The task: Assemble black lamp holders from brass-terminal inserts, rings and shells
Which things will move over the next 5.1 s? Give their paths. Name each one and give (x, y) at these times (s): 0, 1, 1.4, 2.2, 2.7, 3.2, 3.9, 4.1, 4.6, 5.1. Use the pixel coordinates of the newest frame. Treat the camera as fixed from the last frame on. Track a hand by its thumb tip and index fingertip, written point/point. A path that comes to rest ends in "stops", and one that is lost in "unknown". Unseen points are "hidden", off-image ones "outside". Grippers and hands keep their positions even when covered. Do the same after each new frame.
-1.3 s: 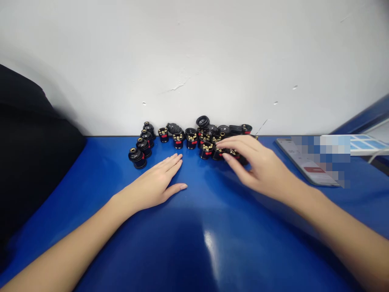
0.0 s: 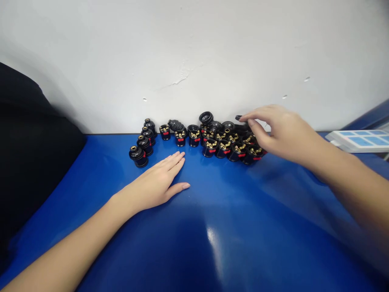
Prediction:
black threaded ring: (241, 118) (208, 176) stops
black socket body with brass terminals and red switch: (181, 139) (181, 139) (182, 142) (190, 168) (194, 172) stops
black domed cap with brass collar: (174, 125) (174, 125) (174, 125) (174, 125) (174, 125) (174, 125) (172, 125) (172, 124) (173, 122) (185, 111)
left hand: (189, 187)/(187, 160) (180, 171)/(176, 152) (180, 170)/(175, 151) (181, 173)/(184, 156) (182, 175)/(191, 160) (181, 174)/(185, 158) stops
right hand: (250, 123)/(237, 124) (196, 141)/(183, 132) (191, 141)/(181, 140) (210, 176)/(199, 164) (213, 128)/(204, 126) (198, 119)/(194, 118) (176, 126)/(171, 123) (176, 126)/(171, 123) (174, 126)/(169, 118) (187, 118)/(181, 106)

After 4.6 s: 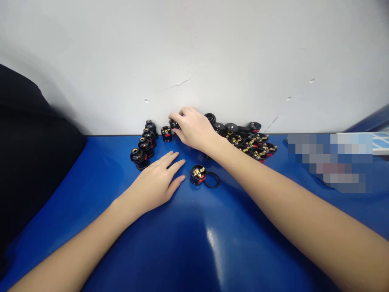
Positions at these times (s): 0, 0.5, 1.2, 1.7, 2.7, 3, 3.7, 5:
black threaded ring: (211, 180) (211, 180) (211, 180) (213, 181) (217, 175) (219, 177) stops
black socket body with brass terminals and red switch: (198, 175) (198, 175) (198, 175) (196, 177) (203, 174) (205, 177) stops
black domed cap with brass collar: (175, 124) (189, 113) (228, 172) (226, 168) stops
right hand: (176, 127)/(171, 119) (190, 120)/(184, 107) (229, 176)/(219, 164) (225, 185)/(212, 178) (220, 187)/(217, 163) (221, 189)/(216, 175) (218, 191)/(214, 171) (216, 190)/(213, 173)

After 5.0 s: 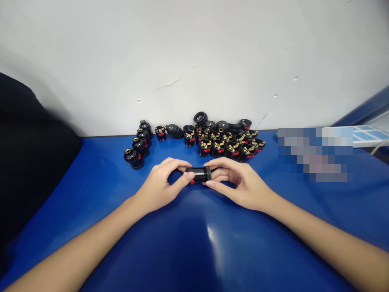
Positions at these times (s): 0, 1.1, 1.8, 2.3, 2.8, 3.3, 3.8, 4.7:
left hand: (194, 175)/(193, 167) (196, 183)/(193, 162) (191, 174)/(191, 159) (197, 187)/(192, 154) (192, 177)/(190, 156) (191, 173)/(194, 159) (193, 180)/(193, 159) (193, 179)/(192, 156)
right hand: (207, 184)/(204, 169) (207, 187)/(205, 171) (207, 189)/(204, 172) (207, 190)/(204, 172) stops

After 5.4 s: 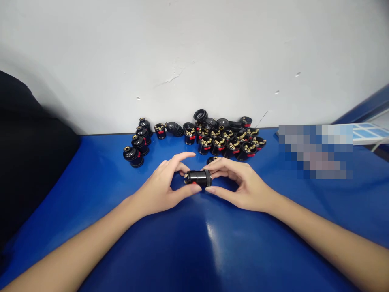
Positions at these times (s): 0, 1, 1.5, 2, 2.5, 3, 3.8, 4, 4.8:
black threaded ring: (207, 178) (205, 180) (209, 179) (207, 178) (209, 179) (211, 184) (210, 185) (210, 185) (217, 174)
black socket body with brass terminals and red switch: (197, 178) (196, 179) (198, 175) (197, 178) (198, 179) (203, 181) (214, 179) (214, 180) (212, 173)
black domed cap with brass collar: (212, 161) (212, 161) (212, 161) (212, 161) (212, 161) (212, 161) (204, 167) (193, 174) (186, 168)
left hand: (198, 188)/(195, 156) (194, 177)/(190, 156) (198, 184)/(196, 161) (196, 186)/(196, 174) (197, 187)/(198, 174) (197, 189)/(200, 170) (189, 178)/(191, 164) (190, 181)/(197, 162) (190, 171)/(191, 161)
right hand: (206, 191)/(204, 173) (207, 189)/(202, 176) (207, 189)/(204, 173) (208, 187)/(201, 171) (207, 190)/(203, 171) (211, 191)/(210, 182) (216, 191)/(211, 163) (212, 192)/(207, 175) (215, 182)/(209, 168)

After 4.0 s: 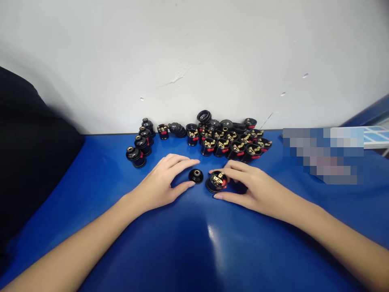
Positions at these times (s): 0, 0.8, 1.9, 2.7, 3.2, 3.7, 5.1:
black threaded ring: (213, 187) (221, 176) (214, 177) (216, 175) (215, 178) (208, 180) (134, 173)
black socket body with brass terminals and red switch: (217, 182) (215, 175) (205, 176) (207, 175) (207, 178) (202, 180) (132, 169)
black domed cap with brass collar: (196, 176) (189, 169) (193, 176) (194, 172) (193, 176) (190, 179) (128, 166)
left hand: (193, 182)/(201, 163) (193, 172)/(194, 162) (199, 171)/(191, 172) (197, 179)/(199, 171) (201, 187)/(202, 172) (197, 186)/(199, 173) (138, 170)/(141, 160)
right hand: (215, 195)/(211, 177) (218, 184)/(213, 170) (212, 186)/(207, 169) (212, 187)/(208, 169) (212, 189)/(208, 172) (212, 191)/(202, 167) (214, 182)/(204, 175)

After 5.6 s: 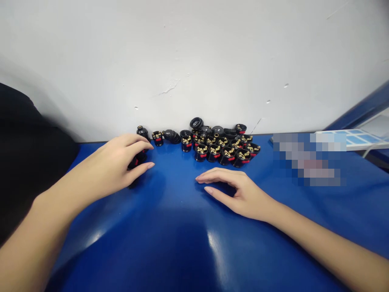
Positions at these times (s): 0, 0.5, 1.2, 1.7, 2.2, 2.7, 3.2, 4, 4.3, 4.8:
black socket body with brass terminals and red switch: (157, 139) (158, 139) (175, 170) (196, 185) stops
black domed cap with brass collar: (168, 135) (168, 135) (168, 135) (168, 135) (168, 135) (166, 133) (172, 160) hidden hidden hidden
left hand: (152, 163)/(153, 150) (161, 138)/(158, 137) (177, 173)/(179, 164) (196, 176)/(192, 168) (163, 135)/(162, 134) (162, 131)/(162, 132) (166, 155)/(173, 158) (178, 173)/(188, 170) (181, 177)/(193, 174) (183, 179)/(193, 177)
right hand: (207, 188)/(197, 183) (207, 189)/(197, 184) (208, 184)/(201, 179) (204, 203)/(201, 173) (206, 209)/(201, 172) (205, 207)/(201, 173) (205, 206)/(200, 172) (226, 170)/(213, 168) (241, 130)/(233, 132) (231, 130)/(229, 133)

